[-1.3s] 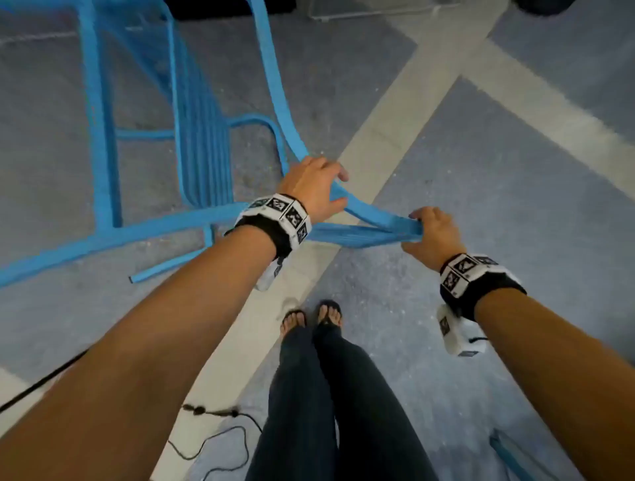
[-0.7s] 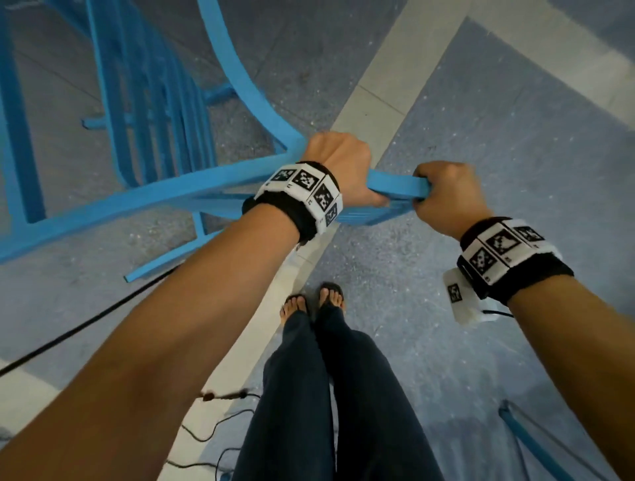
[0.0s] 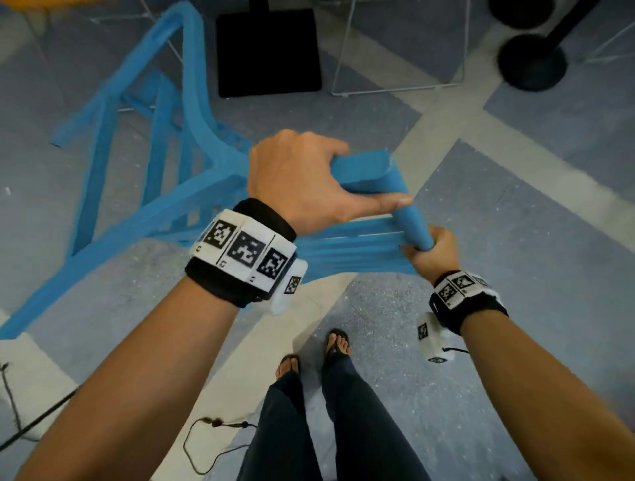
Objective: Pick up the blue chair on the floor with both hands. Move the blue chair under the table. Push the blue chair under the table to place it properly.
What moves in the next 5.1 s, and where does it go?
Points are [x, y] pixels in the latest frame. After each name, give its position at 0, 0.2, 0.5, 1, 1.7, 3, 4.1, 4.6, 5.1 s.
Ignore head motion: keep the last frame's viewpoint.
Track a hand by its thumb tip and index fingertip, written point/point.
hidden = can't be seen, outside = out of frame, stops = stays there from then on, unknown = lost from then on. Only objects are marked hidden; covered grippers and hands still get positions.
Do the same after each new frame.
blue slatted chair: [213, 193] [210, 241] [83, 369] [160, 323] [189, 318] outside outside outside outside
left hand: [417, 195]/[334, 190] [273, 157]/[242, 160] unknown
right hand: [401, 243]/[413, 249] [388, 232]/[403, 236] [317, 266]/[356, 268] [232, 371]/[253, 369] [288, 341]/[310, 359] outside/[249, 18] outside/[305, 33] outside/[297, 26] outside/[292, 27]

